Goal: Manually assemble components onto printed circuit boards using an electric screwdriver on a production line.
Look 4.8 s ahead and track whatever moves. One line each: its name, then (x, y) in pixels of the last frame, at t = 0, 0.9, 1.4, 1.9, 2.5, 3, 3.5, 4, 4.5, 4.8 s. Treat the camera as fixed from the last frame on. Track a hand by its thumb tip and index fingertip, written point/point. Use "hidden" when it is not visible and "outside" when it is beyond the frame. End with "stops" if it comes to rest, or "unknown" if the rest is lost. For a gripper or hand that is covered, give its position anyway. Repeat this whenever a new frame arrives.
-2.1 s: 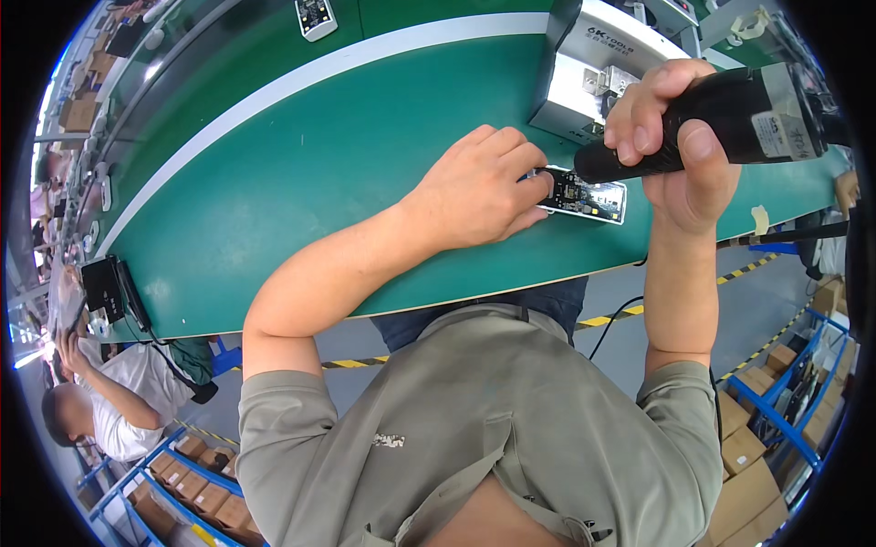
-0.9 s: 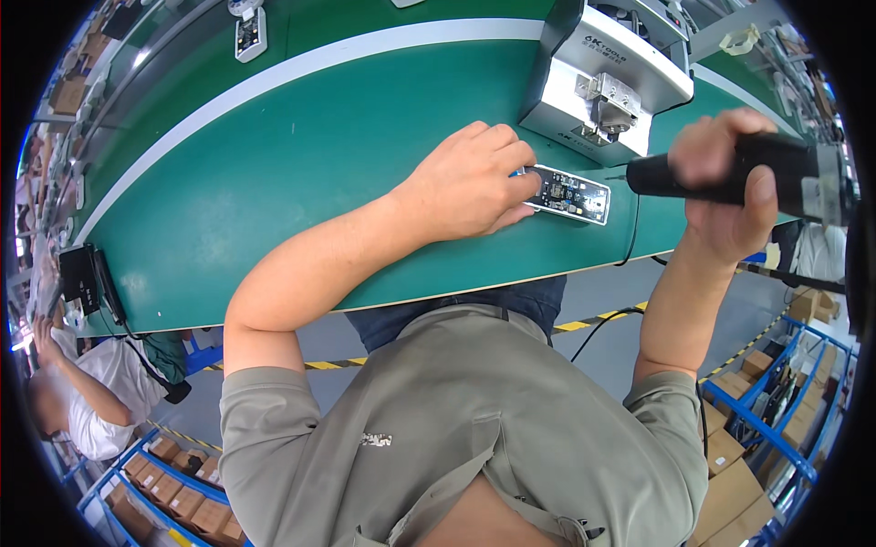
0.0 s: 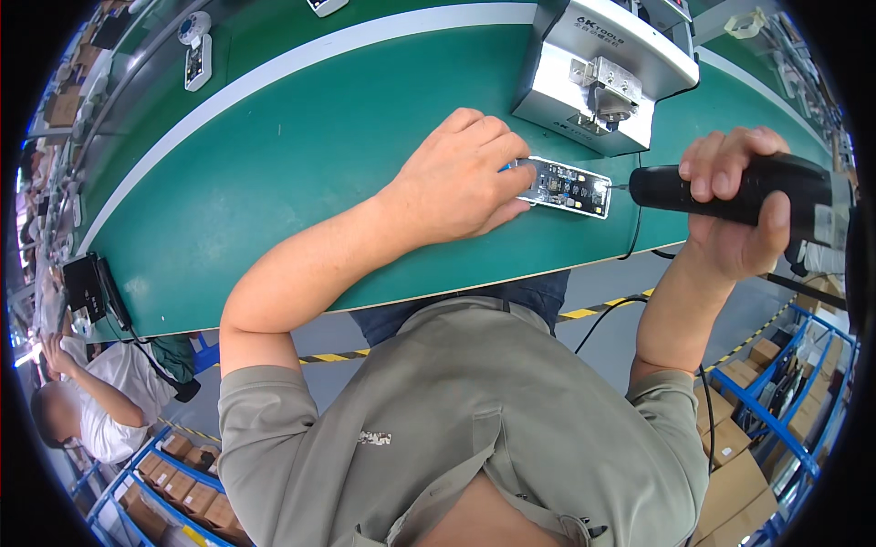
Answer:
black electric screwdriver: (739, 191) (727, 180) (734, 176) (734, 189) (736, 193) (779, 203) (736, 178) (691, 192) (684, 205) (785, 196)
left hand: (519, 198)/(528, 174) (551, 184)/(551, 163) (522, 183)/(524, 160) (507, 190)/(520, 164) (513, 190)/(524, 164) (506, 192)/(519, 167) (513, 191)/(523, 166) stops
right hand: (780, 218)/(754, 123) (799, 254)/(780, 117) (757, 176)/(731, 107) (764, 194)/(739, 120) (759, 193)/(736, 125) (838, 233)/(832, 164) (779, 185)/(745, 89) (719, 214)/(672, 119) (727, 243)/(682, 141) (849, 254)/(834, 153)

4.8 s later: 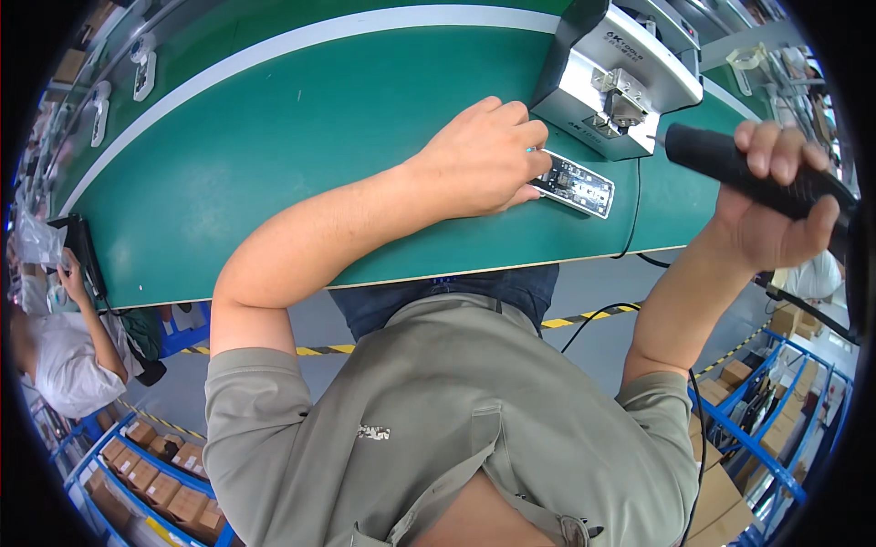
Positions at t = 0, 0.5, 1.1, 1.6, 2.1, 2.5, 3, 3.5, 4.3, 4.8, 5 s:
black electric screwdriver: (760, 175) (746, 146) (756, 152) (744, 204) (733, 246) (703, 275) (704, 261) (708, 286) (743, 169) (733, 133) (733, 133)
white handheld fan with exposed circuit board: (553, 175) (548, 173) (550, 175) (551, 176) (567, 179) (558, 181) (567, 175) (573, 181) (571, 167) stops
right hand: (817, 215)/(797, 137) (772, 150)/(742, 102) (778, 155)/(753, 97) (759, 223)/(739, 156) (743, 237)/(735, 187) (743, 205)/(723, 168) (748, 202)/(731, 163) (736, 237)/(723, 204) (731, 190)/(728, 163) (740, 131)/(743, 121) (744, 114)/(747, 116)

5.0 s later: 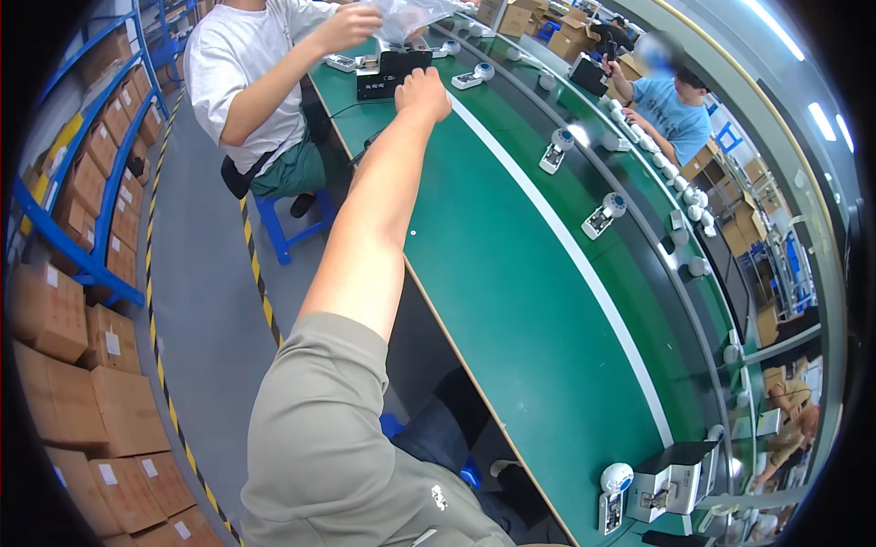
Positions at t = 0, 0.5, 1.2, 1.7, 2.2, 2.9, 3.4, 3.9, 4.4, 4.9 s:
clear plastic bag: (408, 19) (408, 19) (605, 103) (730, 365) (728, 443) (726, 430) (733, 453) (737, 465) (739, 470) (749, 433)
left hand: (439, 96)/(428, 79) (401, 64)/(370, 25) (562, 76)/(559, 69) (748, 316)/(739, 319) (742, 417)/(733, 417) (758, 393)/(746, 388) (759, 424)/(750, 417) (753, 445)/(744, 439) (754, 454)/(747, 447) (773, 398)/(770, 391)
right hand: (684, 536)/(684, 539) outside outside (635, 546)/outside (633, 543)/outside stops

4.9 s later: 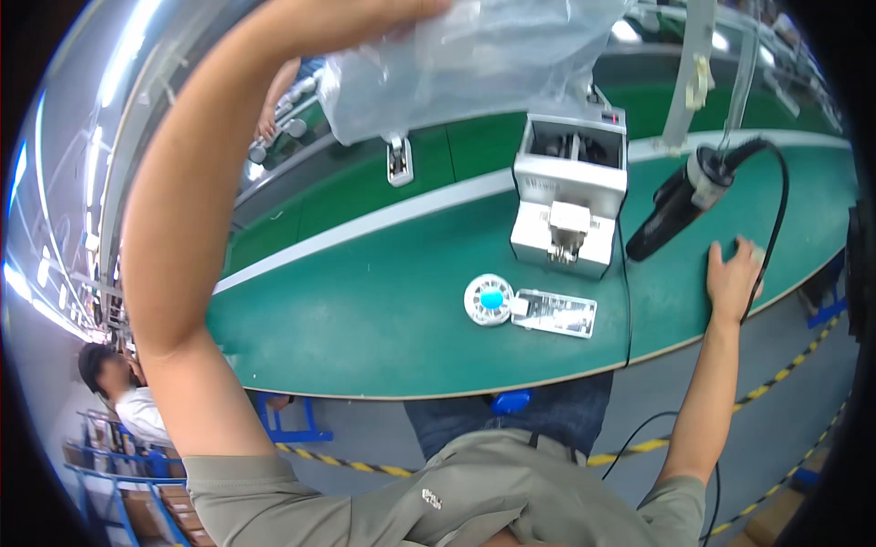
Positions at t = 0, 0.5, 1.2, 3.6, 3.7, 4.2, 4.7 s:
white handheld fan with exposed circuit board: hidden (425, 141) (425, 141) (425, 141) (425, 141) (425, 141) (395, 156)
clear plastic bag: (465, 66) outside hidden hidden hidden hidden hidden
left hand: (414, 11)/(405, 21) (230, 12)/(195, 8) unknown
right hand: (719, 247)/(739, 240) (719, 250)/(738, 243) (711, 253)/(731, 245) (722, 247)/(738, 237) (723, 245)/(738, 236) (721, 240)/(738, 237) (725, 242)/(728, 202)

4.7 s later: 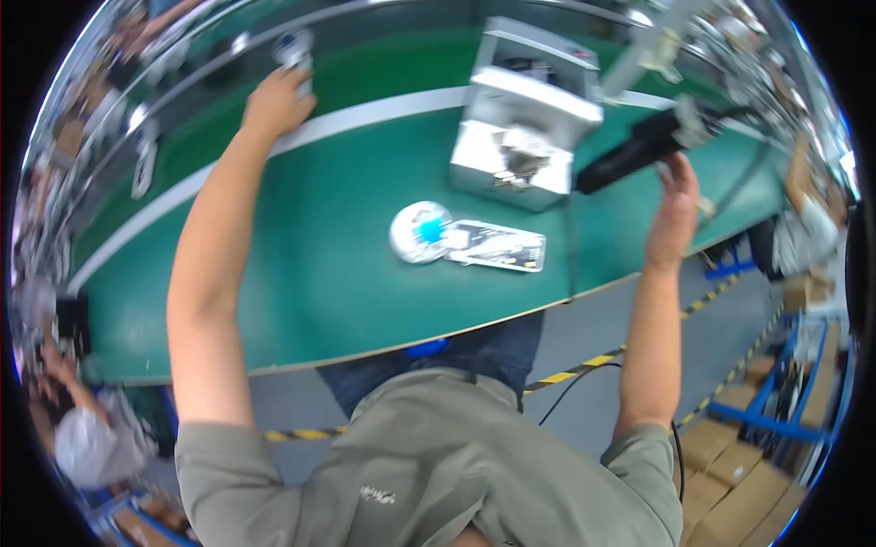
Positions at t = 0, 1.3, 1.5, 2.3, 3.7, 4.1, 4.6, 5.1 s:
black electric screwdriver: (643, 148) (643, 204) (637, 206) (635, 204) (644, 226) (629, 215) (573, 213) (571, 215)
white handheld fan with exposed circuit board: (467, 239) (467, 239) (476, 241) (475, 245) (158, 166) stops
white handheld fan with exposed circuit board: (294, 71) (273, 178) (273, 178) (273, 178) (286, 172) (364, 218) (483, 264) (482, 265)
left hand: (304, 99)/(305, 77) (444, 261)/(444, 211) (454, 258)/(462, 224) (446, 259)/(466, 233) (265, 156)/(287, 120) (336, 209)/(342, 195) (466, 280)/(470, 253) (475, 273)/(474, 240)
right hand: (673, 188)/(676, 153) (680, 203)/(623, 170) (662, 205)/(625, 170) (639, 203)/(621, 162) (638, 208)/(632, 175) (626, 203)/(613, 168) (588, 210)/(580, 160) (586, 210)/(577, 154)

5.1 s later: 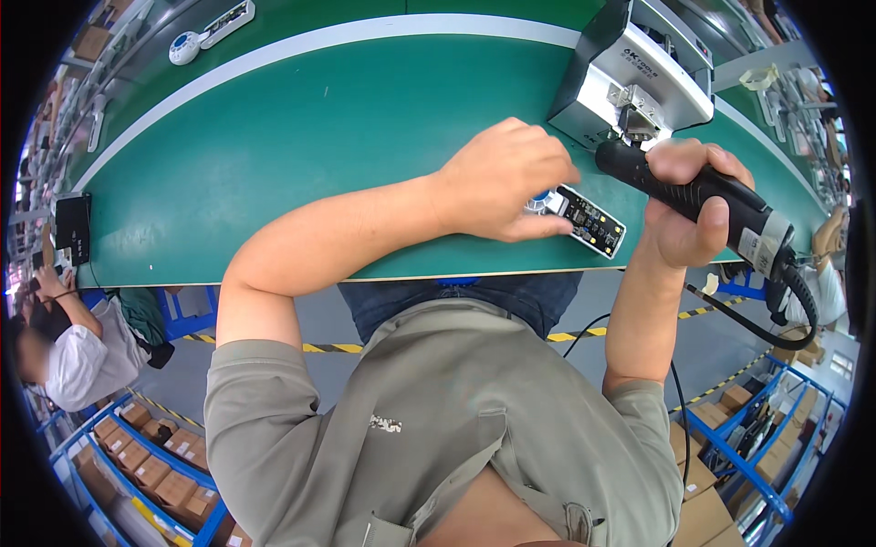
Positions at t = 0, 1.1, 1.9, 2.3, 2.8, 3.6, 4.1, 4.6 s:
black electric screwdriver: (695, 198) (700, 254) (712, 206) (738, 171) (730, 180) (713, 197) (745, 200) (725, 212)
left hand: (560, 218)/(570, 185) (556, 169)/(556, 165) (375, 234)/(376, 228) outside unknown
right hand: (706, 199)/(710, 147) (757, 345)/(781, 245) (738, 203)/(731, 168) (718, 157)/(709, 132) (719, 179)/(710, 153) (724, 194)/(713, 156) (725, 193)/(716, 156) (729, 209)/(721, 170)

